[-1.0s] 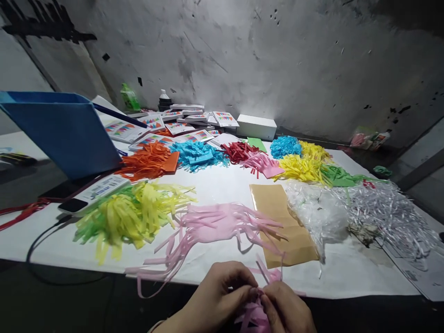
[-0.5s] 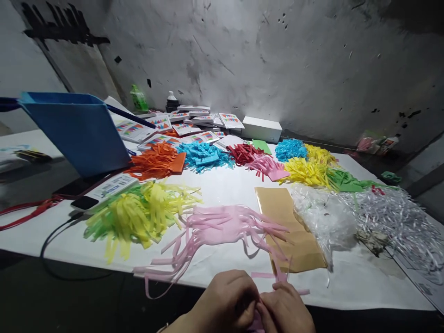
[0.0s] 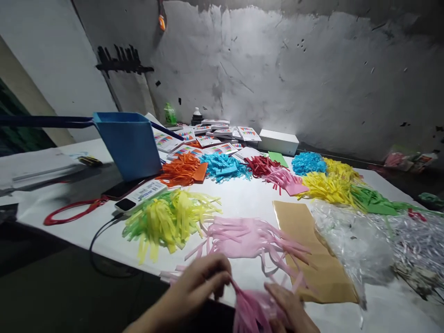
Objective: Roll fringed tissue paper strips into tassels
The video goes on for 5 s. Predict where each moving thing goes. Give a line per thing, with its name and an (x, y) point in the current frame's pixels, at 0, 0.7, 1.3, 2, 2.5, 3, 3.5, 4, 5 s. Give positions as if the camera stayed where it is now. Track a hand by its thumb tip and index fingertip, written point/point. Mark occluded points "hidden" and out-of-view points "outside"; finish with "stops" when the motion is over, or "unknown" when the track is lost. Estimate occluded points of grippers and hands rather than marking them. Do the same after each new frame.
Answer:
pink tissue tassel: (253, 310) (157, 212) stops
pink fringed tissue sheet: (244, 240) (254, 249) (258, 268) (257, 283) (254, 277) (260, 285) (258, 289) (258, 283) (262, 303)
left hand: (234, 274)/(229, 286) (267, 314)/(269, 271) (249, 263)/(249, 242) (241, 292)/(245, 301) (238, 267)/(236, 278) (254, 289)/(255, 292) (246, 286)/(244, 297) (240, 264)/(238, 272) (255, 293)/(254, 307)
right hand: (270, 301)/(261, 279) (276, 284)/(262, 275) (278, 316)/(273, 300) (280, 304)/(272, 304) (274, 263)/(270, 261) (270, 300)/(263, 296) (277, 303)/(271, 302) (281, 282)/(274, 278) (284, 315)/(270, 304)

